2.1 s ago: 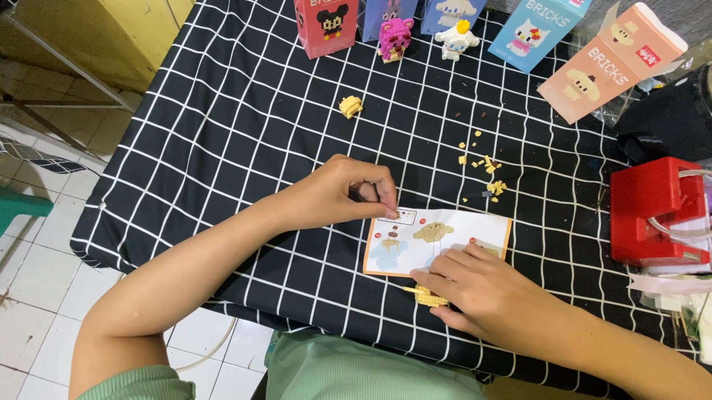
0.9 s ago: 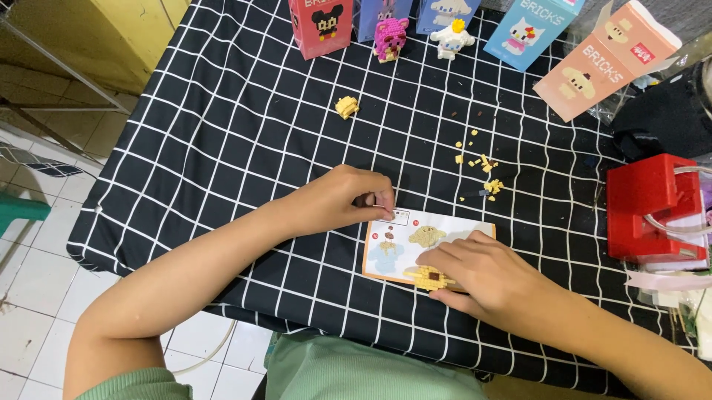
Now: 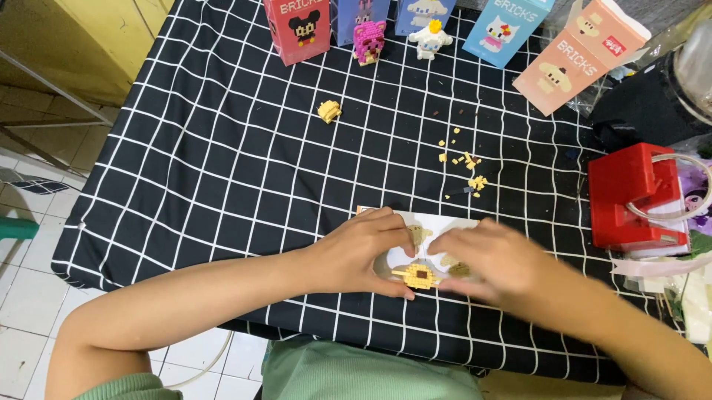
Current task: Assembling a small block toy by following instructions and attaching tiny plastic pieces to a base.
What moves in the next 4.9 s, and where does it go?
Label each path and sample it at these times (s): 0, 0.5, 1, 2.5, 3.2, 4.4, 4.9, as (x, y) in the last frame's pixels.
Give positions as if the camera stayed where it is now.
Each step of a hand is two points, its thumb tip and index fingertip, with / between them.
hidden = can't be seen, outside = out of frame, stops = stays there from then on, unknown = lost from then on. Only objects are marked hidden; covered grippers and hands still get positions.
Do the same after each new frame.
left hand: (409, 301)/(412, 257) (391, 206)/(397, 212) (370, 173)/(375, 183) (369, 170)/(376, 184) (370, 173)/(377, 186) (413, 300)/(418, 263) (407, 297)/(419, 268)
right hand: (443, 290)/(431, 258) (475, 188)/(471, 178) (474, 188)/(467, 179) (473, 193)/(470, 189) (472, 193)/(470, 189) (430, 282)/(422, 277) (432, 280)/(416, 279)

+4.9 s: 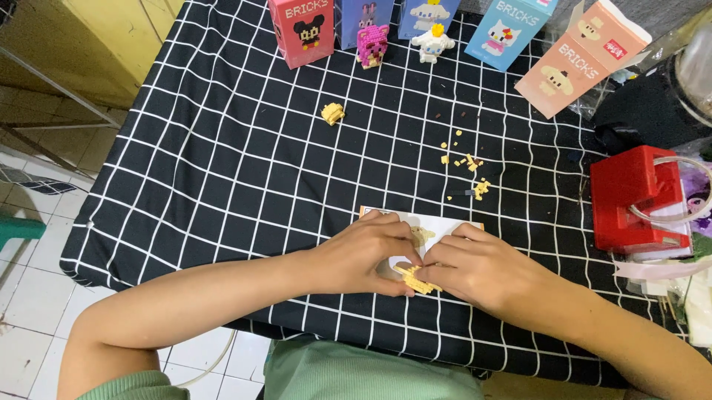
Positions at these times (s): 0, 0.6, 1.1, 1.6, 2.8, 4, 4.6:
small black brick separator: (462, 192) (462, 192) (462, 192) (462, 192) (462, 192) (468, 216) (430, 258)
left hand: (409, 297)/(421, 269) (356, 280)/(369, 217) (355, 279)/(371, 216) (400, 312)/(418, 258) (415, 301)/(418, 274) (410, 289)/(428, 260) (413, 286)/(418, 257)
right hand: (434, 280)/(418, 280) (444, 275)/(416, 276) (444, 274)/(415, 277) (442, 273)/(423, 279) (441, 291)/(432, 301) (467, 223)/(460, 214) (438, 259)/(431, 258)

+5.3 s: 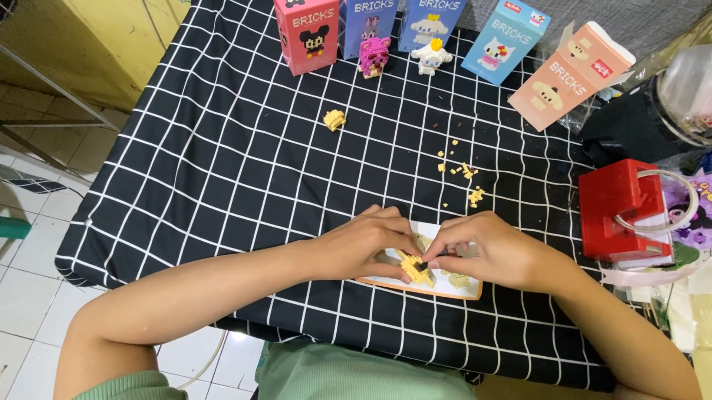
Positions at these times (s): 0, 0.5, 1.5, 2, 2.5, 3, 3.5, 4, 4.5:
yellow brick figure head: (415, 269) (414, 269) (413, 269) (414, 268) (414, 268) (413, 269) (408, 258) (408, 257) (407, 250)
small black brick separator: (424, 264) (424, 263) (420, 265) (422, 263) (422, 262) (420, 264) (418, 251) (416, 253) (428, 237)
left hand: (411, 287)/(415, 260) (408, 286)/(414, 261) (408, 284)/(413, 264) (407, 283)/(413, 261) (408, 285)/(414, 262) (407, 286)/(409, 263) (413, 279)/(403, 256) (412, 277)/(402, 253) (410, 269)/(406, 244)
right hand: (433, 265)/(426, 270) (434, 259)/(426, 266) (424, 265)/(416, 268) (429, 262)/(423, 262) (430, 259)/(422, 263) (428, 264)/(423, 264) (430, 255)/(423, 254) (430, 254)/(420, 256) (442, 240)/(433, 236)

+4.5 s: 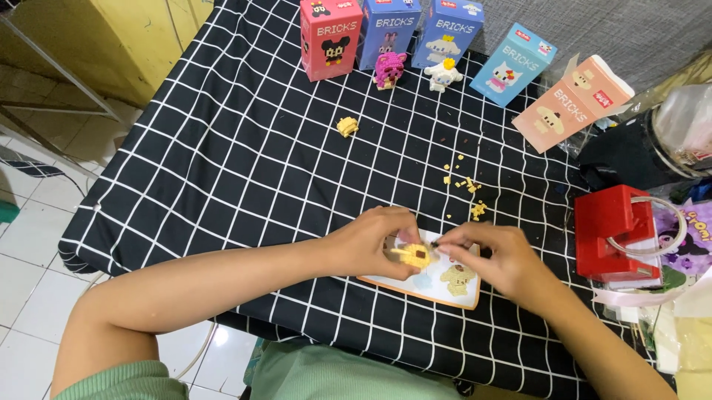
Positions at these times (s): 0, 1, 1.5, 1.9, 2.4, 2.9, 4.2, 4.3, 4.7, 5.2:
yellow brick figure head: (414, 256) (419, 258) (418, 266) (417, 268) (419, 257) (412, 260) (429, 278) (429, 278) (426, 284) (428, 286)
small brown brick: (421, 254) hidden hidden hidden (497, 283) (497, 283) hidden hidden hidden (501, 212)
left hand: (416, 275)/(413, 250) (421, 279)/(432, 257) (416, 286)/(427, 266) (416, 288)/(425, 267) (417, 272)/(429, 250) (409, 279)/(426, 257) (427, 296)/(438, 271) (427, 296)/(438, 271) (423, 302)/(436, 279) (424, 303)/(436, 281)
right hand: (447, 248)/(438, 244) (433, 275)/(429, 263) (428, 283)/(424, 273) (426, 283)/(427, 279) (447, 247)/(448, 243) (553, 338)/(548, 314) (494, 254)/(494, 256) (499, 244)/(497, 244) (510, 228)/(501, 228) (503, 220)/(493, 205)

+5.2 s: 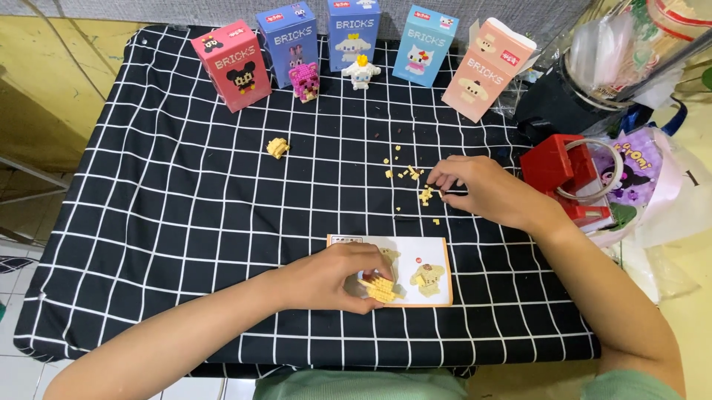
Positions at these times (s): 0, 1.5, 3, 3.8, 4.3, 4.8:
yellow brick figure head: (380, 289) (373, 246) (369, 249) (371, 245) (370, 236) (351, 210)
left hand: (379, 307)/(388, 281) (375, 265)/(378, 236) (373, 263)/(380, 240) (377, 259)/(380, 233) (376, 255)/(376, 222) (353, 214)/(355, 193)
right hand: (445, 201)/(432, 189) (423, 187)/(415, 181) (381, 253)/(375, 222) (387, 249)/(379, 211) (426, 186)/(412, 176) (451, 204)/(444, 193)

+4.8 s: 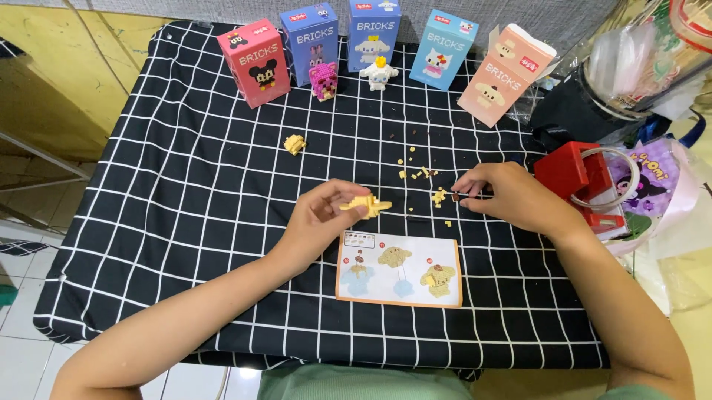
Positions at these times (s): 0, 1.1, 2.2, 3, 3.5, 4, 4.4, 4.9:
yellow brick figure head: (366, 206) (356, 201) (367, 211) (372, 220) (371, 217) (360, 203) stops
small brown brick: (455, 197) (450, 204) hidden hidden hidden hidden hidden (445, 211)
left hand: (368, 210)/(370, 190) (356, 204)/(361, 189) (372, 223)/(375, 197) (371, 228)/(379, 211) (367, 227)/(374, 208) (360, 207)/(365, 188) stops
right hand: (463, 205)/(456, 194) (455, 210)/(449, 204) (435, 222)/(425, 220) (455, 229)/(445, 224) (456, 215)/(449, 203) (451, 207)/(442, 203) (449, 211)/(439, 206) (444, 198)/(434, 195)

